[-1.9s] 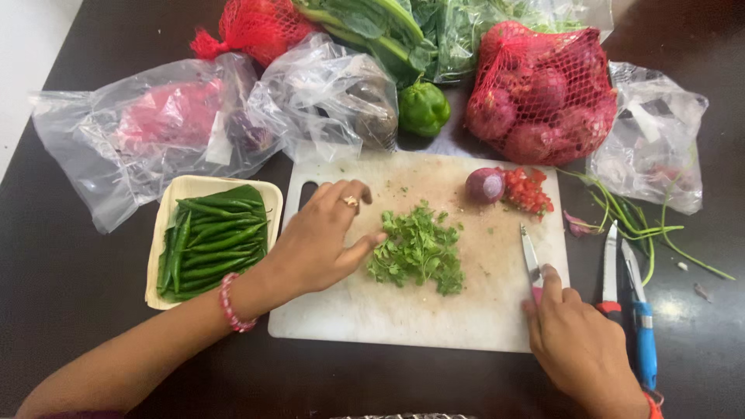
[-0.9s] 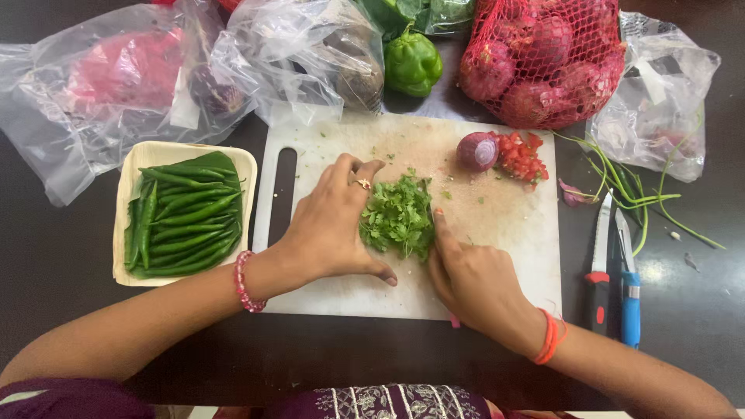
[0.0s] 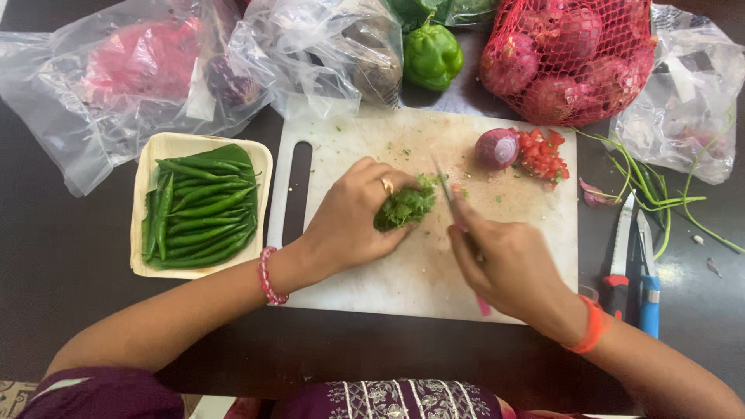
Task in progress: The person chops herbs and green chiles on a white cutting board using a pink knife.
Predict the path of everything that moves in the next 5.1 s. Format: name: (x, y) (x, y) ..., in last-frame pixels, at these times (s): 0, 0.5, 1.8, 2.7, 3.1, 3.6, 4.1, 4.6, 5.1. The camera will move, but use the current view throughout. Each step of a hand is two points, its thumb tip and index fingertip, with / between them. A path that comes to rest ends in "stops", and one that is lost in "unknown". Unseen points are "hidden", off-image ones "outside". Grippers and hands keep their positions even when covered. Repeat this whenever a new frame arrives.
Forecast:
pink-handled knife: (459, 228) (453, 238) (456, 244) (456, 254) (456, 254) (446, 260) (436, 237) (430, 236) (439, 258)
bunch of cilantro leaves: (405, 206) (411, 211) (425, 208) (415, 208) (414, 210) (406, 215) (403, 209) (401, 209) (405, 214)
serrated knife with red and black handle: (618, 275) (618, 275) (618, 275) (639, 268) (664, 267) (648, 268) stops
blue-handled peeler knife: (650, 282) (650, 282) (650, 282) (650, 282) (687, 272) (669, 272) stops
left hand: (411, 225)/(413, 191) (417, 246)/(408, 212) (418, 224)/(426, 212) (421, 217)/(425, 206) (420, 216)/(423, 205) (411, 226)/(420, 213) (410, 221)/(415, 210) (408, 219)/(410, 208) (408, 219)/(404, 214)
right hand: (455, 238)/(451, 194) (449, 252)/(445, 211) (454, 265)/(458, 223) (619, 279)/(665, 259) (643, 278)/(684, 261) (446, 291)/(457, 252) (440, 271)/(439, 225) (435, 262)/(429, 230) (440, 293)/(441, 247)

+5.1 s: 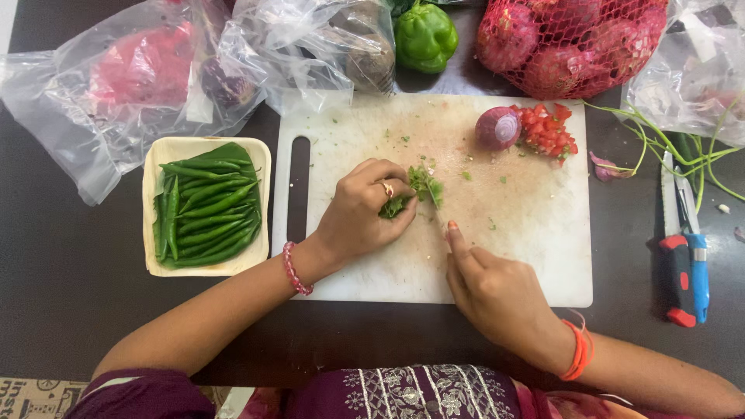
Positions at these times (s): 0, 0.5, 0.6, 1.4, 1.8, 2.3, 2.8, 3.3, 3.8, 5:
pink-handled knife: (449, 236) (432, 210) (432, 212) (454, 224) (437, 212) (429, 217) (435, 239) (453, 228) (429, 212) (452, 232)
bunch of cilantro leaves: (411, 194) (407, 199) (406, 196) (417, 194) (422, 194) (424, 193) (425, 199) (423, 199) (428, 195) (429, 200)
left hand: (414, 199)/(410, 194) (410, 210)/(410, 201) (411, 208)/(410, 199) (413, 216)/(419, 203) (413, 221)/(414, 212) (415, 217)/(409, 211) (412, 217)/(409, 207) (416, 216)/(415, 207) (415, 219)/(411, 212) (407, 225)/(412, 213)
right hand: (452, 272)/(450, 225) (439, 234)/(433, 202) (440, 236)/(433, 208) (457, 256)/(456, 220) (443, 241)/(441, 206) (433, 248)/(430, 214) (442, 277)/(438, 239) (455, 260)/(454, 221) (435, 242)/(429, 207) (457, 272)/(454, 232)

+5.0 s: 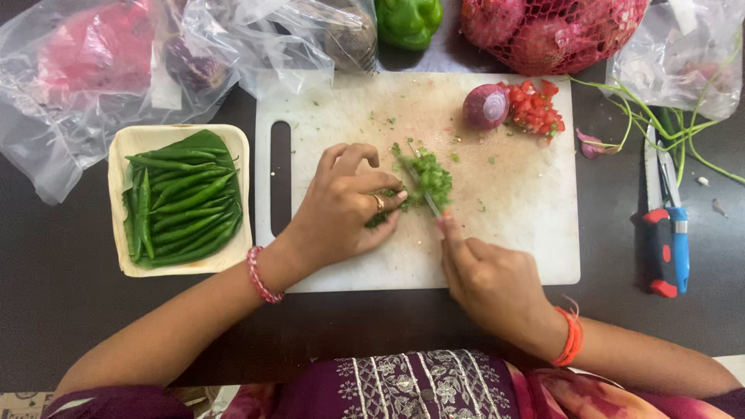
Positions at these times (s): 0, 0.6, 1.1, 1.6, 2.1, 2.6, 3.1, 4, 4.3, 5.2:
pink-handled knife: (440, 219) (415, 202) (415, 222) (430, 213) (404, 201) (411, 212) (428, 226) (425, 212) (427, 214) (423, 205)
left hand: (394, 213)/(398, 200) (388, 203)/(393, 192) (390, 200)/(385, 193) (388, 200)/(385, 193) (388, 202)/(384, 194) (387, 203)/(385, 191) (385, 203)/(384, 195) (346, 218)/(388, 196) (367, 213)/(392, 195) (386, 196)/(388, 179)
right hand: (445, 259)/(442, 218) (422, 233)/(414, 193) (418, 258)/(414, 213) (431, 244)/(428, 205) (412, 230)/(402, 196) (420, 246)/(412, 210) (432, 260)/(428, 221) (434, 233)/(431, 201) (435, 234)/(432, 204) (428, 228)/(429, 198)

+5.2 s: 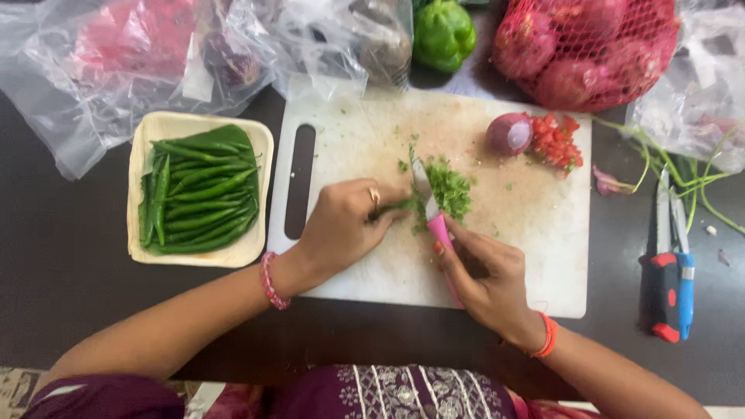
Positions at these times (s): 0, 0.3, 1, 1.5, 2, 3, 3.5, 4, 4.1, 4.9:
pink-handled knife: (436, 225) (439, 228) (417, 211) (411, 212) (421, 237) (409, 210) (404, 234) (422, 228) (421, 214) (397, 218)
bunch of cilantro leaves: (435, 194) (446, 194) (436, 192) (437, 192) (438, 191) (425, 196) (420, 195) stops
left hand: (402, 213)/(406, 196) (406, 216)/(399, 207) (398, 220)/(396, 213) (401, 220)/(394, 212) (397, 210)/(389, 205) (386, 202)/(384, 195) (379, 200)/(379, 192) stops
right hand: (440, 249)/(443, 218) (446, 253)/(447, 219) (426, 247)/(414, 200) (418, 252)/(411, 202) (426, 281)/(422, 236) (411, 249)/(408, 202) (403, 276)/(405, 229) (427, 268)/(417, 223) (423, 245)/(418, 201) (398, 245)/(397, 203)

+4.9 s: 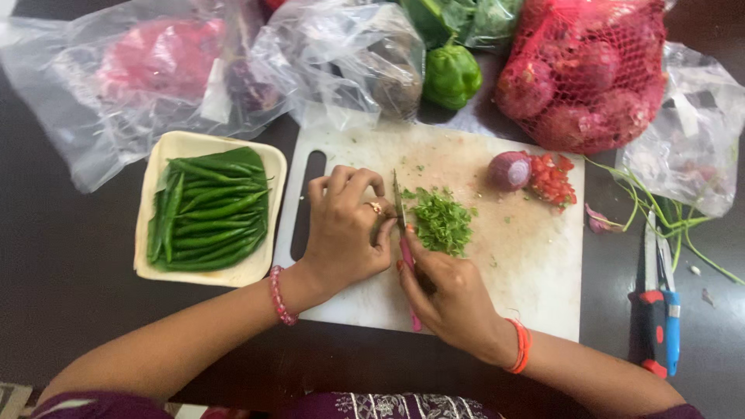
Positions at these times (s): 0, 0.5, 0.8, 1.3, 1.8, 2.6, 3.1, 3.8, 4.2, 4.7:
pink-handled knife: (405, 244) (408, 268) (416, 272) (455, 243) (457, 244) (438, 248) (434, 257) (424, 258) (422, 255) (418, 263)
left hand: (388, 224)/(389, 216) (389, 223)/(389, 216) (389, 223)/(389, 216) (383, 231)/(413, 204) (398, 235)/(394, 221) (409, 245)/(404, 214) (394, 246)/(396, 230) (396, 232)/(401, 227) (396, 227)/(391, 208) (395, 230)/(393, 224)
right hand: (405, 271)/(407, 230) (408, 311)/(409, 265) (422, 311)/(418, 263) (453, 271)/(458, 236) (457, 269)/(459, 235) (441, 281)/(441, 242) (433, 286)/(438, 245) (425, 286)/(432, 232) (422, 279)/(428, 227) (408, 288)/(413, 224)

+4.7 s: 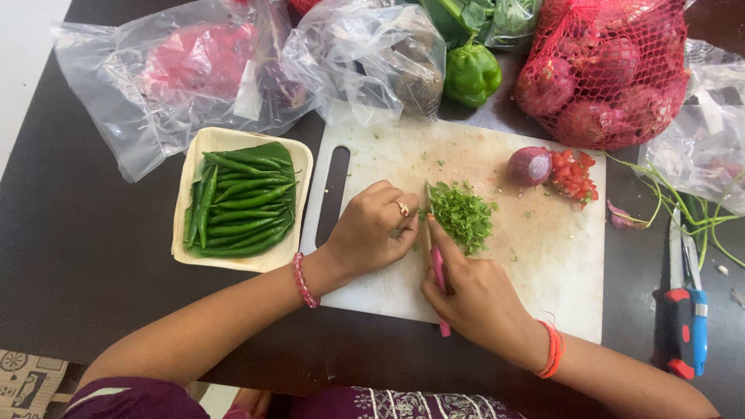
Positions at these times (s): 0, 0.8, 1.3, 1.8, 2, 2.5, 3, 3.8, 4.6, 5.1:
pink-handled knife: (435, 253) (438, 268) (441, 231) (430, 229) (431, 230) (431, 249) (485, 253) (528, 256) (529, 263) (446, 274)
left hand: (413, 221)/(410, 215) (416, 218)/(406, 215) (420, 218)/(420, 202) (414, 211)/(423, 191) (415, 213)/(424, 191) (413, 209)/(415, 193) (435, 225)/(439, 202) (508, 235)/(501, 218) (479, 186)/(461, 167) (446, 173)/(453, 163)
right hand: (427, 278)/(430, 215) (443, 308)/(435, 246) (447, 258)/(439, 209) (431, 254)/(426, 204) (431, 256)/(426, 207) (439, 299)/(432, 248) (488, 285)/(475, 229) (544, 290)/(518, 240) (534, 303)/(532, 263) (456, 300)/(452, 269)

